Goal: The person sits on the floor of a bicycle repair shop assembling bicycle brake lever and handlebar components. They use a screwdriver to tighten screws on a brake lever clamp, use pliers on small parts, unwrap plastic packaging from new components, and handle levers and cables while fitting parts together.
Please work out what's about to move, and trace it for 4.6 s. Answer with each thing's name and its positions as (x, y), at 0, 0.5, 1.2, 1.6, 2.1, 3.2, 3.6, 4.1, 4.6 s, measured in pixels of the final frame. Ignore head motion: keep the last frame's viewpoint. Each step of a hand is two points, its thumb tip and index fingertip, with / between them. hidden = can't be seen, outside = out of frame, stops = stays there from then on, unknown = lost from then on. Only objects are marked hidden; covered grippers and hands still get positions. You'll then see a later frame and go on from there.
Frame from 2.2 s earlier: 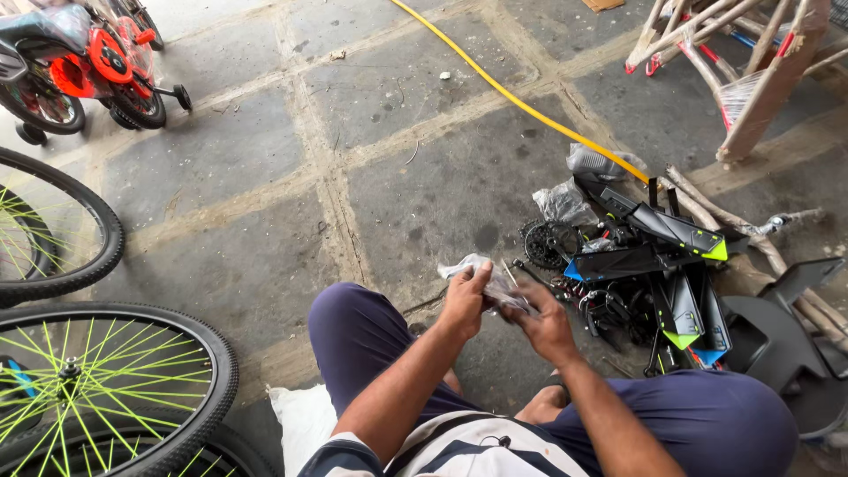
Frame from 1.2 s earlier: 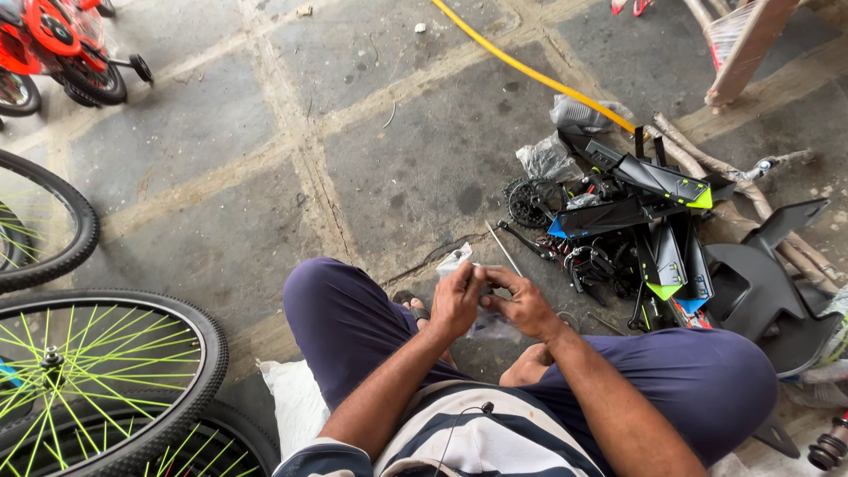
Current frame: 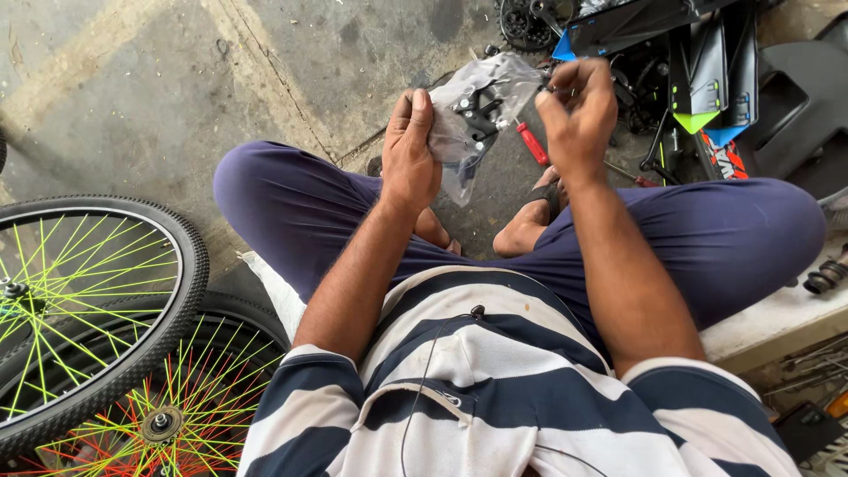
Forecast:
clear plastic bag: (474, 117) (480, 119) (481, 108) (455, 118) (477, 118) (496, 114) (520, 74) (522, 79) (482, 84)
bunch of black and silver brake parts: (477, 113) (494, 114) (474, 121) (483, 119) (478, 130) (485, 130) (530, 90) (544, 95) (571, 92)
left hand: (417, 99)/(437, 107) (461, 99)/(468, 107) (408, 102)/(421, 103) (399, 106)/(409, 108) (404, 119)/(428, 124) (417, 108)/(435, 102) (461, 133)/(474, 135) (452, 121)/(459, 133) (436, 91)/(439, 105)
right hand: (538, 93)/(557, 79) (488, 128)/(489, 106) (484, 127)/(519, 82) (473, 142)/(504, 103) (496, 127)/(496, 109) (537, 119)/(510, 97) (527, 108)/(535, 79) (563, 87)/(561, 80) (598, 68)/(583, 65)

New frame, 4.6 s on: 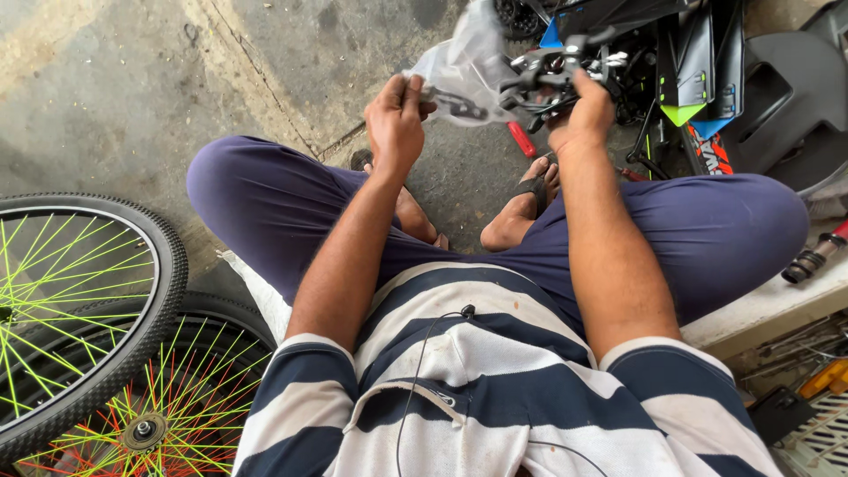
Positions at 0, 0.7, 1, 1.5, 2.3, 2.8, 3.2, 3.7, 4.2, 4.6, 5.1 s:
clear plastic bag: (466, 69) (476, 92) (477, 130) (419, 121) (434, 94) (218, 271) hidden hidden hidden hidden hidden
bunch of black and silver brake parts: (556, 77) (590, 94) stops
white woven sack: (258, 291) (258, 291) (258, 291) (258, 291) (258, 291) (258, 291) (288, 305) (240, 304) (242, 323) (263, 325) (258, 303)
left hand: (419, 77)/(422, 92) (460, 52)/(466, 69) (466, 82)/(477, 97) (344, 68)/(350, 85) (471, 136)/(440, 87) (193, 285)/(197, 273) (308, 372)/(291, 354) (233, 336)/(227, 325) (303, 323)/(281, 298) (311, 315)/(296, 296) (266, 319)/(250, 309)
right hand: (584, 52)/(568, 49) (517, 52)/(507, 49) (474, 105)/(469, 96) (532, 59)/(537, 47) (426, 122)/(429, 96) (350, 207)/(336, 190) (307, 253)/(287, 238) (299, 353)/(271, 373) (286, 348)/(262, 346) (298, 347)/(289, 345) (474, 100)/(480, 92)

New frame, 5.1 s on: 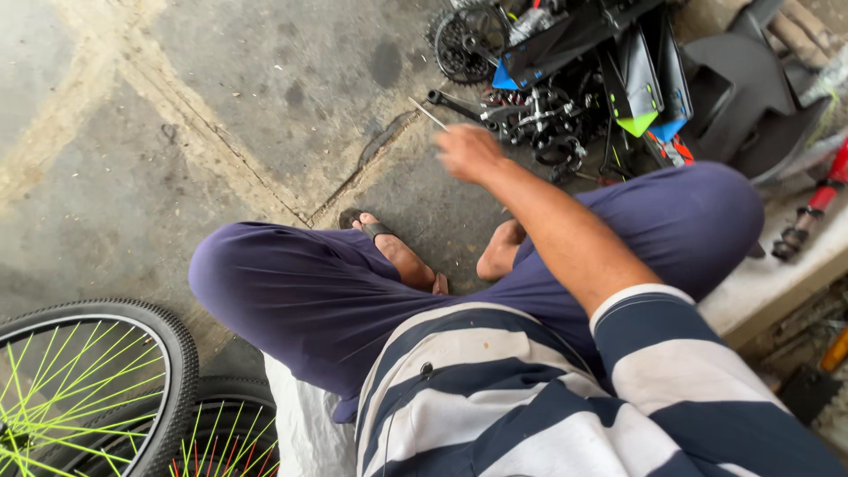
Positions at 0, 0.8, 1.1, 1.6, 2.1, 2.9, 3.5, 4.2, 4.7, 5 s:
black brake lever: hidden (538, 103) (550, 50) (466, 132) (476, 134) (423, 165) (461, 188) (415, 196) (409, 256) (412, 262)
bubble wrap packet with red print: hidden hidden hidden hidden hidden hidden hidden hidden (712, 288) (650, 268)
left hand: (286, 393)/(270, 386) (227, 365)/(206, 367) (246, 303)/(234, 304) (453, 178)/(428, 140) (461, 160)/(458, 165) (411, 151)/(424, 161) (457, 207)/(449, 173) (405, 198)/(402, 176) (390, 221)/(408, 223) (386, 229)/(409, 231)
right hand: (438, 158)/(442, 148) (508, 123)/(512, 121) (553, 45)/(564, 41) (495, 125)/(491, 111) (503, 92)/(493, 95) (456, 179)/(442, 136) (486, 160)/(465, 163) (443, 206)/(437, 202) (690, 267)/(700, 257) (607, 275)/(625, 264)

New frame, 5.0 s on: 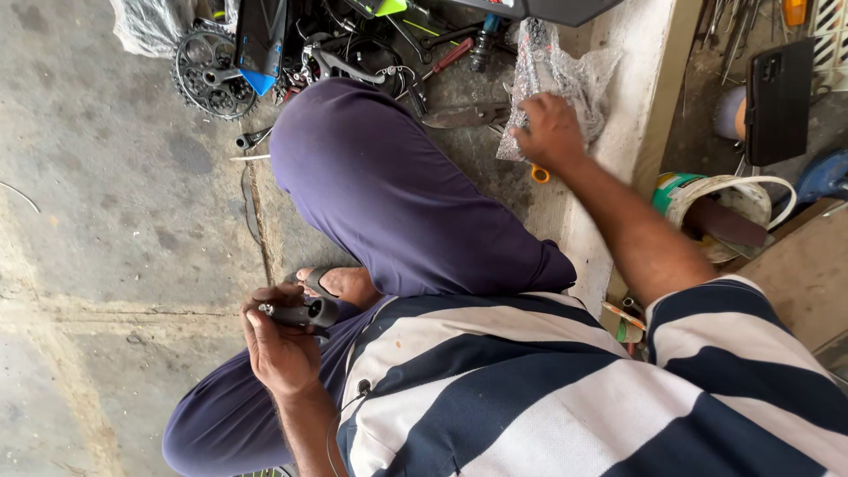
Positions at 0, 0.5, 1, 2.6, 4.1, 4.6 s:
black brake lever: (299, 314) (278, 289) (282, 235) (276, 216) (254, 337) (268, 329)
red-handled pliers: hidden hidden (684, 344) hidden (264, 293) (288, 286)
bubble wrap packet with red print: (541, 86) (514, 99) (440, 75) stops
left hand: (248, 316)/(272, 296) (222, 284)/(257, 269) (238, 204)/(266, 209) (239, 212)/(264, 198) (219, 333)/(247, 303) (254, 331)/(262, 297)
right hand: (510, 130)/(519, 103) (517, 135)/(530, 111) (776, 218)/(795, 220) (519, 89)/(530, 83) (317, 291)/(286, 257) (335, 284)/(322, 262)

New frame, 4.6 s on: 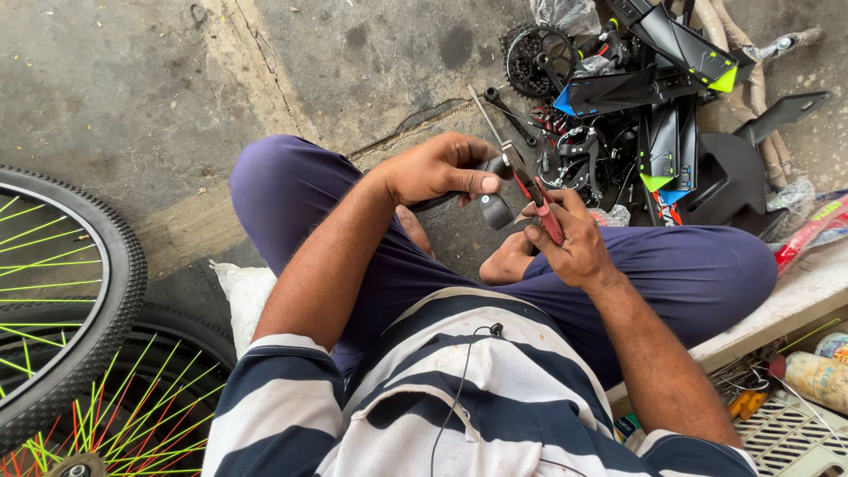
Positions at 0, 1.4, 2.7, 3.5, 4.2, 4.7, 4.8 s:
black brake lever: (484, 192) (499, 159) hidden hidden hidden hidden hidden
black brake lever: hidden hidden (590, 105) (516, 153) (516, 152) (507, 138) (503, 142)
red-handled pliers: (533, 196) (517, 203) (626, 111) (549, 156) (549, 158) (568, 156) (570, 170)
left hand: (499, 184)/(506, 176) (489, 174)/(501, 134) (534, 149)/(519, 128) (528, 155)/(533, 136) (529, 162)/(527, 128) (505, 120)/(503, 90) (505, 122)/(500, 86)
right hand: (526, 230)/(526, 211) (503, 245)/(512, 252) (578, 142)/(578, 146) (517, 196)/(532, 188) (516, 198)/(528, 191) (542, 202)/(542, 176) (554, 211)/(553, 181)

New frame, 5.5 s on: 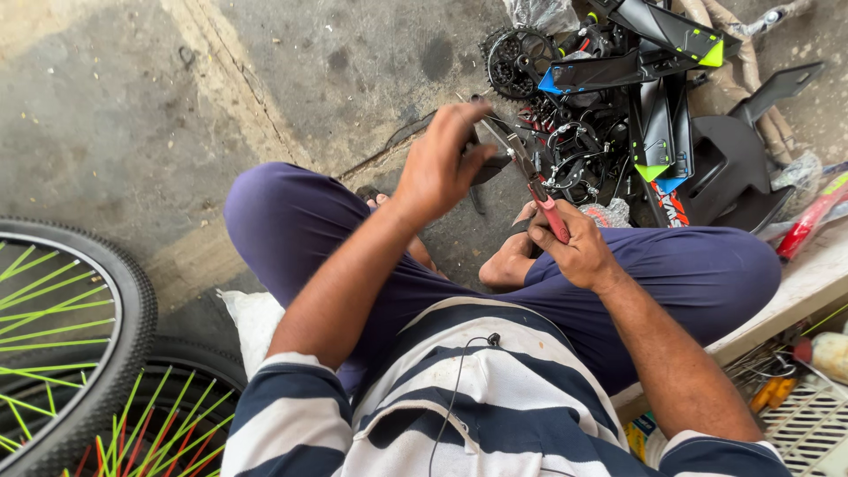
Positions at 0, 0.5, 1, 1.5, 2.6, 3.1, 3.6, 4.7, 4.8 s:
black brake lever: (485, 162) (491, 179) (479, 162) (473, 155) (488, 159) (503, 156) (500, 165) (493, 188) (496, 189)
red-handled pliers: (539, 192) (535, 191) (530, 198) (534, 211) (543, 210) (531, 188) (533, 186) (523, 229) (520, 227)
left hand: (492, 149)/(482, 101) (498, 202)/(500, 144) (488, 178)/(472, 142) (498, 186)/(470, 109) (499, 177)/(485, 143) (494, 175)/(500, 137) (507, 201)/(490, 149) (499, 201)/(501, 144) (499, 199)/(508, 151)
right hand: (532, 231)/(532, 225) (529, 229)/(529, 219) (525, 242)/(529, 230) (528, 252)/(530, 241) (532, 239)/(535, 212) (522, 226)/(520, 217) (522, 228)/(518, 216) (517, 273)/(524, 265) (513, 272)/(523, 266)

